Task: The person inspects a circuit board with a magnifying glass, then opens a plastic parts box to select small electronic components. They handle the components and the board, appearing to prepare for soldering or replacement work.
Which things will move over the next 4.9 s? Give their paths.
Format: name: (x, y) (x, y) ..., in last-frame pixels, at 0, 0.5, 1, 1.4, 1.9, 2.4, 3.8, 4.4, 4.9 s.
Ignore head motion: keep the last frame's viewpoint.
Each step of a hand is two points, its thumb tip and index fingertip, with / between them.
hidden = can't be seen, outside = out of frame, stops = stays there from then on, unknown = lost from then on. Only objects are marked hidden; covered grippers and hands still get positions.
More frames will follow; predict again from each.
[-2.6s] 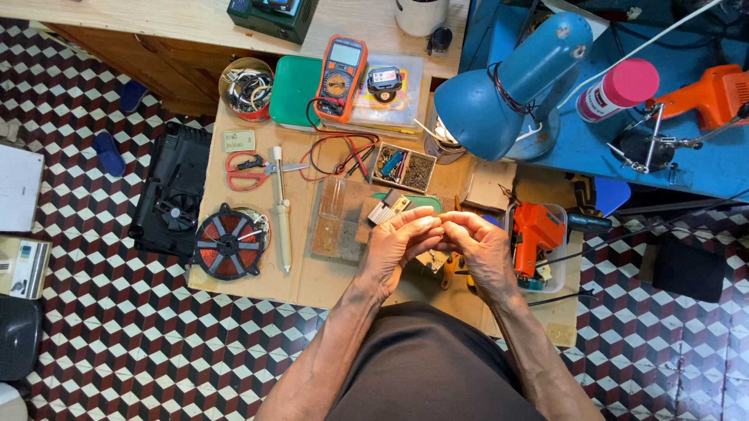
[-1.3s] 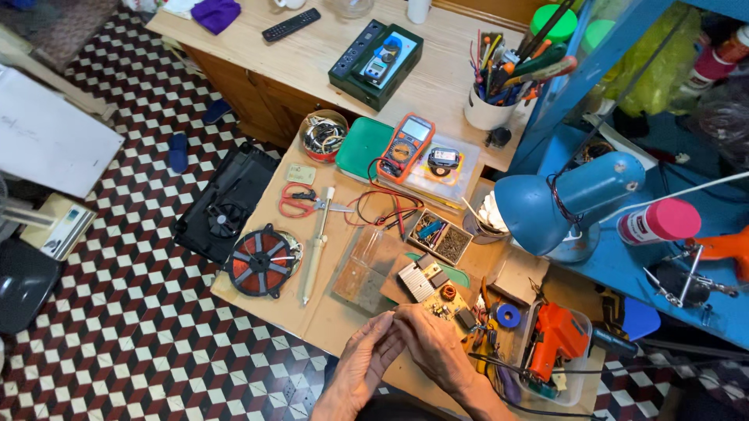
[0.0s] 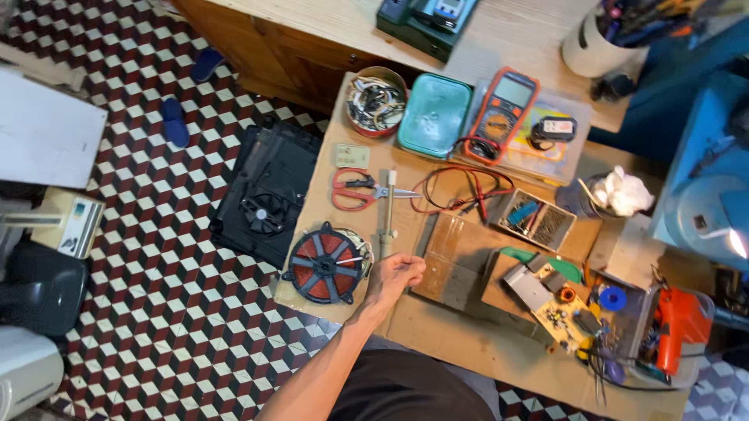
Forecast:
orange digital multimeter: (501, 115) (501, 115) (501, 115) (502, 94) (446, 106) (426, 119) stops
small black adapter with white label: (556, 129) (556, 129) (556, 129) (556, 129) (556, 129) (523, 137) (426, 218) stops
clear plastic box with 'Toan Lop 3' label: (532, 131) (532, 131) (532, 131) (532, 131) (532, 131) (532, 131) (526, 129) (528, 116) (436, 229)
left hand: (423, 268)/(423, 266) (471, 281)/(470, 280) (451, 252)/(453, 256) (397, 258)/(402, 263) (365, 286)/(369, 290) (367, 285)/(372, 291) (489, 120)/(479, 125) (485, 115)/(478, 122) (376, 187)/(375, 193)

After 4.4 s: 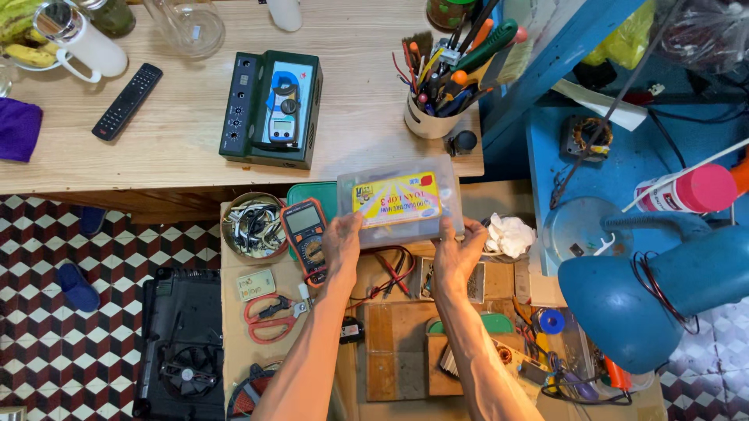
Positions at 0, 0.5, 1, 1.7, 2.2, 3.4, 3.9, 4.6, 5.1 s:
clear plastic box with 'Toan Lop 3' label: (398, 201) (346, 354) (329, 400) (291, 357) (216, 388) (232, 391) (269, 322) (346, 233) (312, 235)
plastic box with yellow 'Mo Hinh Ky Thuat' label: (398, 242) (398, 242) (398, 242) (398, 242) (403, 211) (407, 211) (431, 208) (448, 229) (365, 263)
left hand: (358, 216)/(357, 221) (269, 342)/(274, 342) (255, 395)/(261, 389) (226, 390)/(231, 382) outside outside (205, 352)/(209, 346) (341, 222)/(341, 220) (273, 278)/(276, 274)
right hand: (446, 220)/(462, 222) (417, 379)/(424, 359) outside/(398, 404) (368, 352)/(366, 331) (404, 232)/(405, 231) (407, 219)/(407, 233) (448, 246)/(446, 244) (460, 258)/(449, 256) (375, 285)/(367, 290)

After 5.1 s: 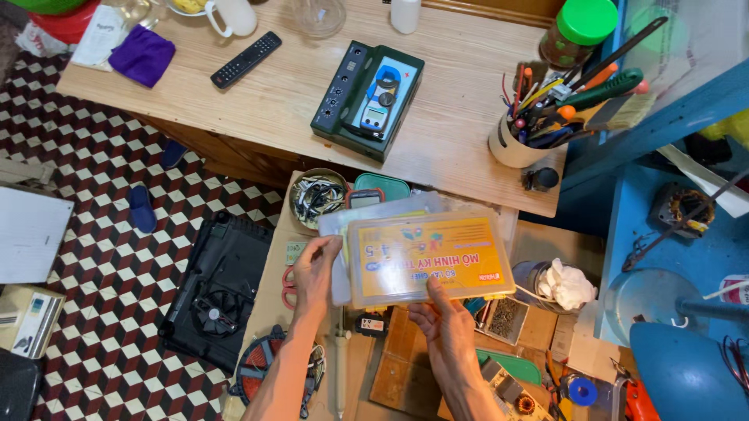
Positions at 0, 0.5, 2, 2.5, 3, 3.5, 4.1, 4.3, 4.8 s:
clear plastic box with 'Toan Lop 3' label: (380, 218) (306, 297) (293, 176) (324, 179) (327, 207) (343, 231) (379, 289) (414, 268) (472, 279)
plastic box with yellow 'Mo Hinh Ky Thuat' label: (429, 257) (347, 231) (290, 244) (318, 248) (320, 284) (334, 307) (415, 290) (454, 257) (486, 242)
clear parts box with torn label: (497, 219) (497, 219) (464, 229) (469, 320) outside (372, 415) (361, 404) stops
left hand: (336, 244)/(338, 242) (263, 255)/(271, 254) (190, 272)/(202, 267) (209, 284)/(218, 278) (199, 320)/(211, 313) (212, 329)/(225, 321) (321, 270)/(326, 265) (336, 247)/(344, 240) (326, 356)/(339, 352)
right hand: (435, 281)/(423, 284) (415, 286)/(409, 286) (474, 251)/(472, 256) (477, 335)/(480, 341) outside outside/(411, 399) (432, 321)/(434, 294) (466, 278)/(474, 260) (486, 255)/(515, 252)

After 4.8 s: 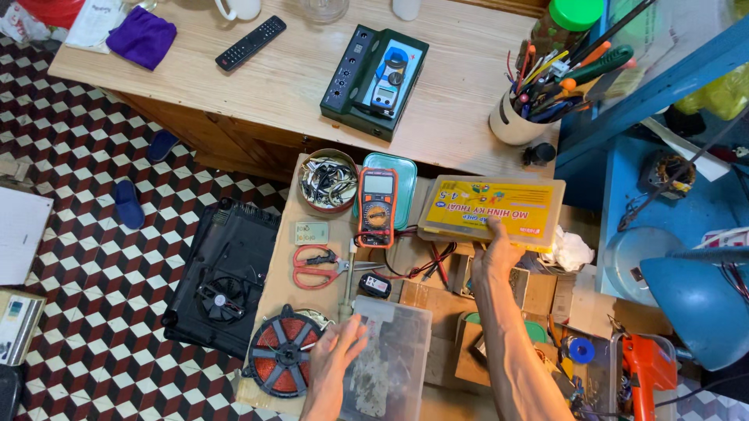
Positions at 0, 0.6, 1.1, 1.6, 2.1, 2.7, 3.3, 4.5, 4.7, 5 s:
clear plastic box with 'Toan Lop 3' label: (486, 237) (474, 233) (423, 200) (423, 200) hidden hidden hidden hidden hidden hidden
plastic box with yellow 'Mo Hinh Ky Thuat' label: (491, 209) (481, 212) (476, 197) stops
clear parts box with torn label: (386, 359) (386, 359) (382, 359) (404, 373) (525, 401) (562, 392) (550, 369) (543, 369) (544, 370) (562, 376)
left hand: (349, 323)/(359, 322) (367, 355)/(370, 351) (356, 353)/(346, 348) (349, 352)/(349, 350) (429, 319)/(430, 316) (452, 360)/(449, 358) (457, 363)/(451, 363) (444, 353)/(443, 354) stops
right hand: (492, 221)/(518, 218) (475, 228)/(482, 220) (407, 377)/(417, 362) (423, 386)/(431, 364) (549, 367)/(536, 347) (583, 327)/(577, 313) (532, 393)/(514, 386) (536, 401)/(515, 399) (541, 409)/(520, 402) (576, 416)/(550, 409)

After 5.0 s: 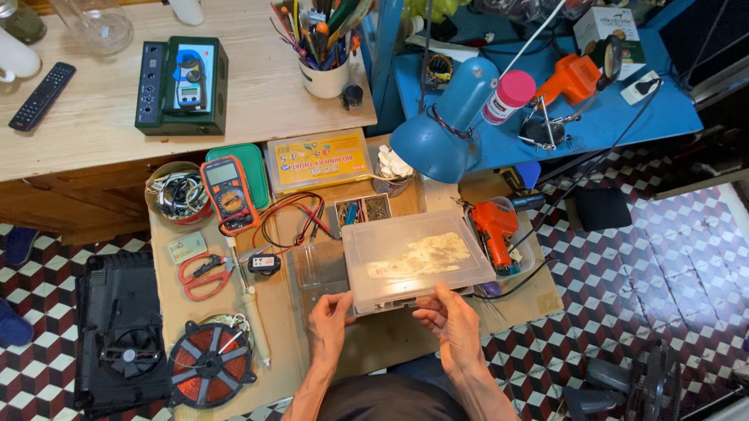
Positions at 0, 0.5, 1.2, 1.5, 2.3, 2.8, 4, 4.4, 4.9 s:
clear parts box with torn label: (417, 260) (409, 258) (412, 254) (413, 259) (328, 330) (372, 299) (391, 270) stops
left hand: (346, 294)/(348, 297) (351, 231)/(339, 215) (356, 211)/(355, 205) (356, 214)/(352, 220) (222, 305)/(225, 311) (281, 240)/(283, 247) (302, 224)/(302, 231) (306, 236)/(303, 231) (350, 315)/(349, 314)
right hand: (444, 285)/(431, 293) (441, 193)/(430, 200) (473, 263)/(482, 258) (466, 274)/(469, 260) (399, 326)/(395, 304) (436, 307)/(432, 286) (453, 262)/(452, 250) stops

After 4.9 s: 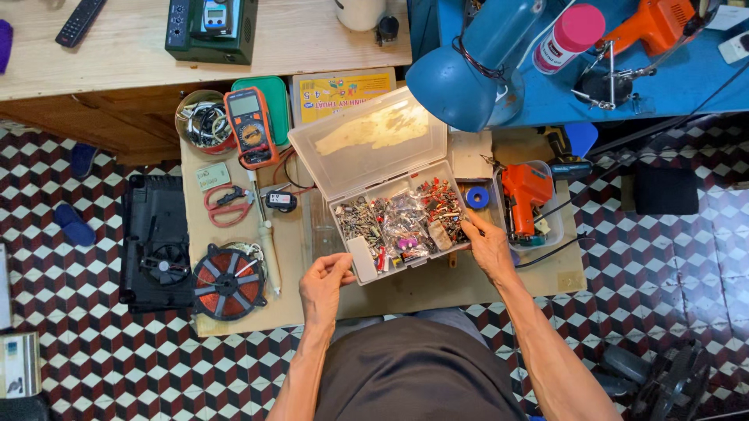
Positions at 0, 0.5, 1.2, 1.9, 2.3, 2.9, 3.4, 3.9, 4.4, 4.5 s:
left hand: (345, 258)/(346, 258) (332, 250)/(330, 252) (363, 243)/(361, 242) stops
right hand: (463, 223)/(461, 207) (465, 224)/(461, 211) (465, 221)/(465, 206) (457, 224)/(453, 210) (459, 216)/(460, 200) (454, 211)/(455, 205) (454, 211)/(452, 201) stops

